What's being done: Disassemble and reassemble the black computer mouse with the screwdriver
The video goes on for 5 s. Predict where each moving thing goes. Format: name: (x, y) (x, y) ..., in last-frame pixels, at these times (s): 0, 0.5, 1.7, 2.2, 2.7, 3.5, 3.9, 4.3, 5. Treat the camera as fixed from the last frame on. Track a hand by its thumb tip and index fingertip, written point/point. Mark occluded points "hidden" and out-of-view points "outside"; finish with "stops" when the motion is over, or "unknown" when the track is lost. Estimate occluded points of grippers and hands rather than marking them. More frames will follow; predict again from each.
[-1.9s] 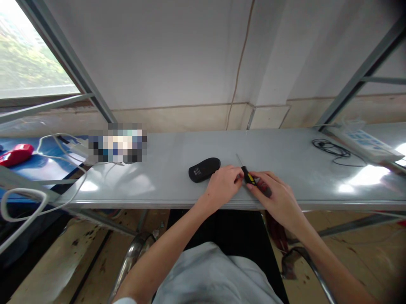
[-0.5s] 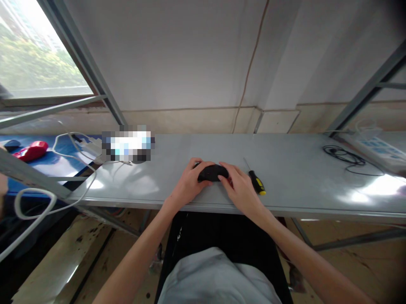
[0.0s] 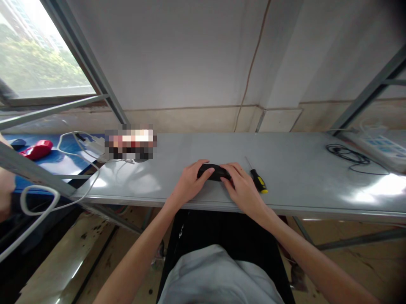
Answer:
black mouse base: (214, 177) (215, 177) (215, 179) (215, 180) (216, 180) (217, 181) (217, 181) (216, 184) (216, 186)
left hand: (211, 169)/(211, 162) (213, 174)/(212, 168) (212, 176)/(208, 159) (214, 180)/(209, 160) (214, 179)/(207, 165) (214, 180)/(207, 163) (213, 180)/(208, 165) (213, 183)/(209, 166) (212, 184)/(212, 167)
right hand: (224, 176)/(218, 168) (223, 180)/(220, 173) (222, 181)/(219, 172) (223, 181)/(221, 172) (223, 180)/(220, 171) (223, 181)/(219, 171) (223, 181)/(219, 171) (221, 183)/(221, 172) (221, 184)/(221, 173)

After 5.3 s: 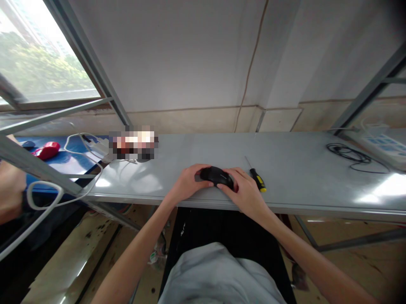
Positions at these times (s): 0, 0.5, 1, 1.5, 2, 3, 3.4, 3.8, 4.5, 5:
black mouse top shell: (216, 175) (215, 175) (215, 175) (226, 159) (232, 158) (237, 163) (239, 163) stops
left hand: (213, 183)/(212, 167) (213, 183)/(211, 167) (212, 183)/(209, 167) (222, 167)/(221, 150) (226, 161)/(223, 155) (238, 157)/(230, 163) (241, 163)/(235, 158) (241, 169)/(240, 160) (229, 166)/(231, 161) (208, 173)/(211, 171)
right hand: (221, 183)/(221, 173) (221, 183)/(221, 174) (222, 183)/(219, 173) (231, 170)/(231, 157) (233, 162)/(236, 158) (237, 165)/(241, 160) (251, 172)/(251, 166) (255, 173)/(253, 168) (257, 168)/(253, 167) (216, 182)/(216, 175)

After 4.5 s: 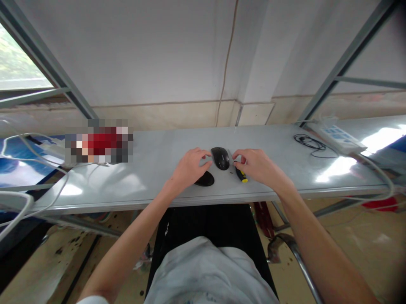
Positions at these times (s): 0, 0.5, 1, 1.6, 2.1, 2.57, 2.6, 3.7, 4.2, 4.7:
black mouse base: (204, 179) (195, 175) stops
left hand: (210, 162)/(211, 157) (189, 170)/(192, 168) (189, 173)/(191, 167) (194, 180)/(194, 169) (194, 183)/(194, 170) (193, 183)/(193, 169) (193, 183)/(193, 169) (190, 180)/(189, 164) (190, 178)/(193, 170) (188, 176)/(191, 172)
right hand: (235, 162)/(232, 161) (196, 179)/(197, 171) (197, 180)/(196, 168) stops

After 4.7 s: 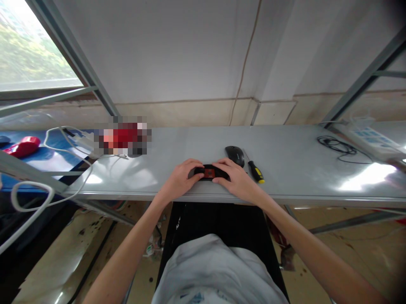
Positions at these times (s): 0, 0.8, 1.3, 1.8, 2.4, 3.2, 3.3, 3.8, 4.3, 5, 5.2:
right hand: (213, 178)/(209, 166) (214, 173)/(212, 166) (214, 172)/(213, 167) (215, 171)/(213, 168) (214, 172)/(212, 165) (217, 168)/(213, 169) stops

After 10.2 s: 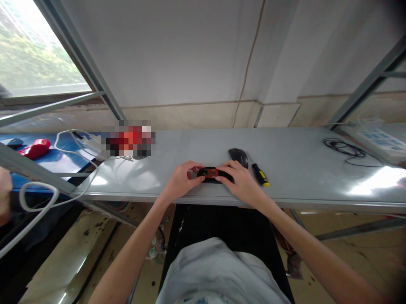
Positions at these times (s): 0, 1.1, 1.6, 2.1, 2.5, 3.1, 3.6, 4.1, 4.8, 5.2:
black mouse top shell: (239, 157) (239, 157) (239, 157) (239, 157) (239, 157) (239, 157) (240, 157) (236, 154) (220, 159) (212, 166)
left hand: (203, 176)/(205, 169) (203, 176)/(206, 169) (208, 182)/(209, 168) (210, 182)/(211, 167) (211, 181)/(214, 169) (213, 180)/(215, 171) (220, 166)/(220, 153) (227, 155)/(236, 152) (216, 166)/(219, 149) (213, 175)/(209, 155)
right hand: (217, 175)/(214, 171) (219, 174)/(215, 171) (215, 180)/(214, 169) (215, 181)/(213, 169) (215, 182)/(213, 169) (217, 181)/(215, 172) (234, 159)/(232, 157) (230, 160)/(237, 158) (228, 167)/(221, 155) (219, 172)/(212, 162)

